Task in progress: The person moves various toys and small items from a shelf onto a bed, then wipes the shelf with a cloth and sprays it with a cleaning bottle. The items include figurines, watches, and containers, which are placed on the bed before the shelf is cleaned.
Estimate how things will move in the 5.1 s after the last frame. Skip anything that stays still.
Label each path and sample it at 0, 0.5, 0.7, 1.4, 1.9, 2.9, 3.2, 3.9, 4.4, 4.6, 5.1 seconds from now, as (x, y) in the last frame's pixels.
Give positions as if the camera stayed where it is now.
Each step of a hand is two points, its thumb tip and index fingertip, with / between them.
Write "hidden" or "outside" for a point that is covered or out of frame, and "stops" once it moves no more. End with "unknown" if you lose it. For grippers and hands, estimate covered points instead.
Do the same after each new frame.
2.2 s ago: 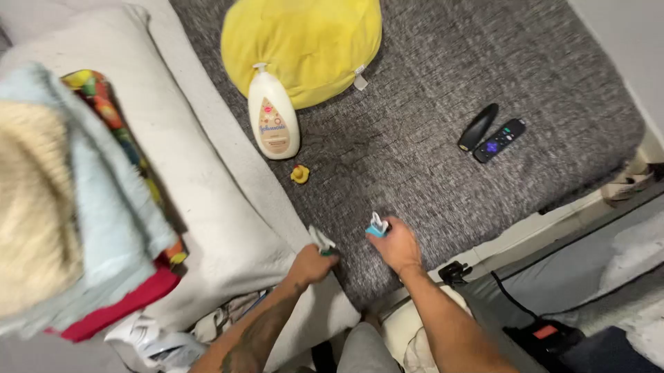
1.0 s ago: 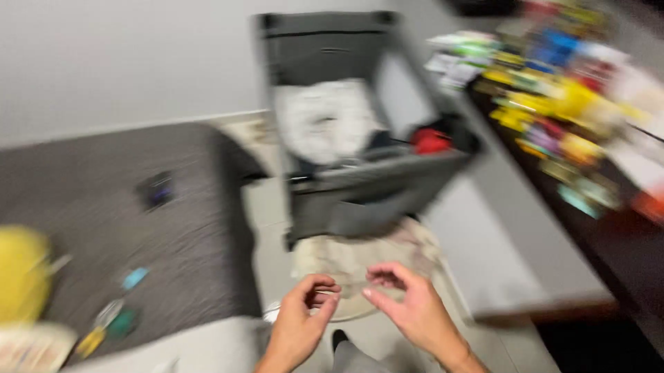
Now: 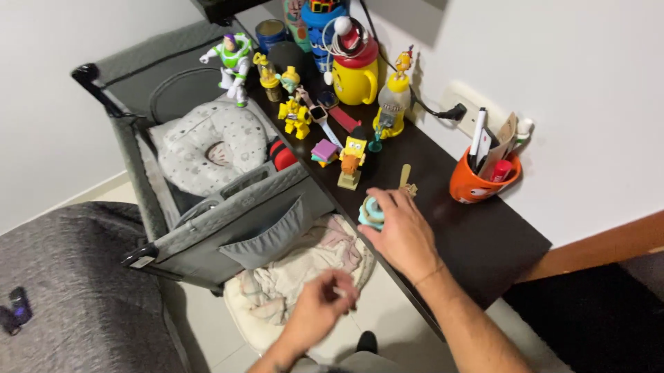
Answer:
round mint and tan toy: (372, 212) (355, 257) (346, 255) (339, 259) (276, 317) outside outside outside stops
flat wooden stick with cartoon figure: (407, 181) (407, 181) (407, 181) (412, 223) (308, 298) outside outside outside stops
left hand: (357, 295)/(353, 284) (366, 257)/(367, 239) (362, 261)/(358, 240) (355, 269)/(342, 254) (300, 326)/(289, 303) outside unknown
right hand: (361, 231)/(370, 192) (352, 279)/(350, 234) (340, 278)/(360, 217) (407, 242)/(418, 228) (314, 292)/(310, 282) outside outside outside outside (228, 358)/(231, 335) (343, 180)/(369, 165)

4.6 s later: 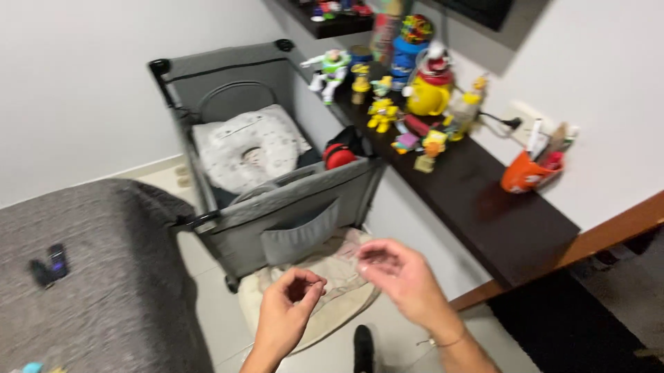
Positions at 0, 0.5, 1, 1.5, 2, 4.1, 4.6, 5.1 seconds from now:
SpongeBob figurine: (431, 149) (431, 149) (445, 183) (458, 205) (426, 206) hidden outside outside
orange cup holding pens: (529, 171) (529, 171) (529, 171) (535, 175) (519, 181) outside outside outside
left hand: (322, 285)/(321, 285) (416, 229)/(416, 230) (459, 216)/(431, 180) (473, 237)/(461, 217) (439, 240)/(439, 222) unknown
right hand: (359, 268)/(359, 253) (422, 164)/(436, 159) (440, 203)/(436, 188) (510, 180)/(570, 174) (494, 191)/(539, 165) outside outside (36, 354)/(34, 343)

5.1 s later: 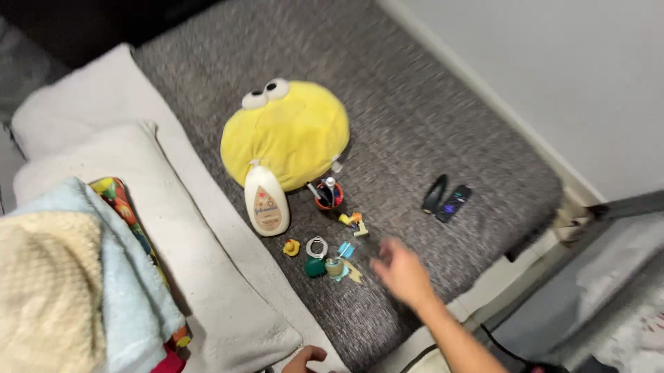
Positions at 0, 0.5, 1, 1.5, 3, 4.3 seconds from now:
left hand: (336, 368)/(326, 358) outside outside outside unknown
right hand: (373, 263)/(380, 250) outside unknown

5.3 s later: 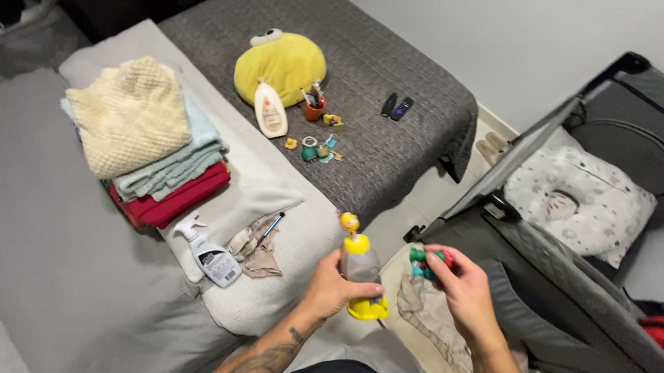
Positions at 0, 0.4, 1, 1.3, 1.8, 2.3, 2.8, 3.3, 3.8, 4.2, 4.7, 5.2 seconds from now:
yellow and grey Homer Simpson bottle: (361, 273) (310, 235) (326, 156) (337, 153) (319, 129) (303, 123) stops
small teal and green-red figurines: (426, 262) (371, 179) (340, 130) stops
left hand: (382, 290)/(367, 259) (328, 238)/(311, 223) (340, 156)/(324, 153) (342, 164)/(321, 158) (322, 218)/(311, 216) (334, 189)/(330, 184) (422, 256)/(426, 249) outside outside outside outside outside
right hand: (430, 257)/(425, 250) (367, 172)/(368, 176) (342, 141)/(340, 146) (329, 149)/(331, 149) (316, 131)/(325, 123) (351, 155)/(353, 147) (444, 259)/(455, 244) outside outside outside outside outside

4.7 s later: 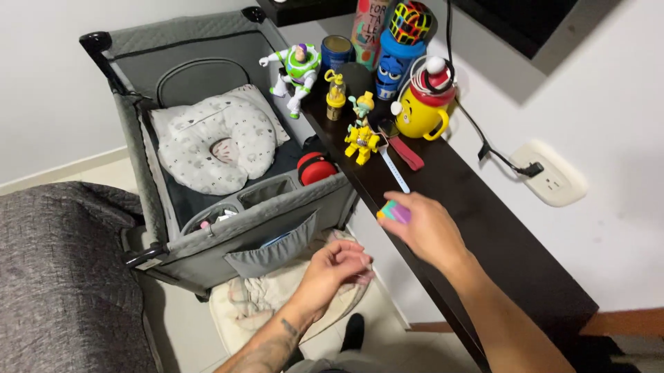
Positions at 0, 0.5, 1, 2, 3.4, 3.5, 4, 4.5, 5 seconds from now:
stack of purple, teal and orange squares: (394, 213) (364, 259) (349, 262) (318, 290) outside outside outside outside outside
yellow robot figurine: (362, 143) (362, 143) (362, 143) (350, 156) outside outside outside stops
left hand: (365, 259)/(361, 252) (373, 251)/(375, 239) (364, 262)/(362, 235) (330, 291)/(318, 270) outside outside outside outside outside
right hand: (379, 222)/(386, 194) (356, 274)/(344, 239) (345, 285)/(329, 247) (344, 163)/(356, 159) outside outside outside outside outside

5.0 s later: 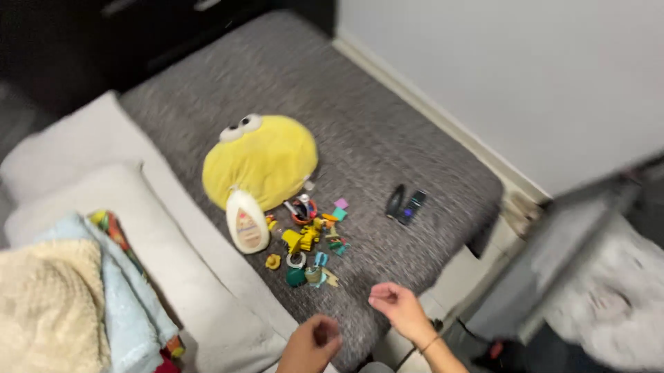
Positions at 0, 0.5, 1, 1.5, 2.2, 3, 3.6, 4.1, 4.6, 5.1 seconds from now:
left hand: (340, 339)/(336, 332) outside outside outside outside outside outside outside outside outside
right hand: (369, 300)/(371, 292) outside outside outside outside outside outside outside outside outside

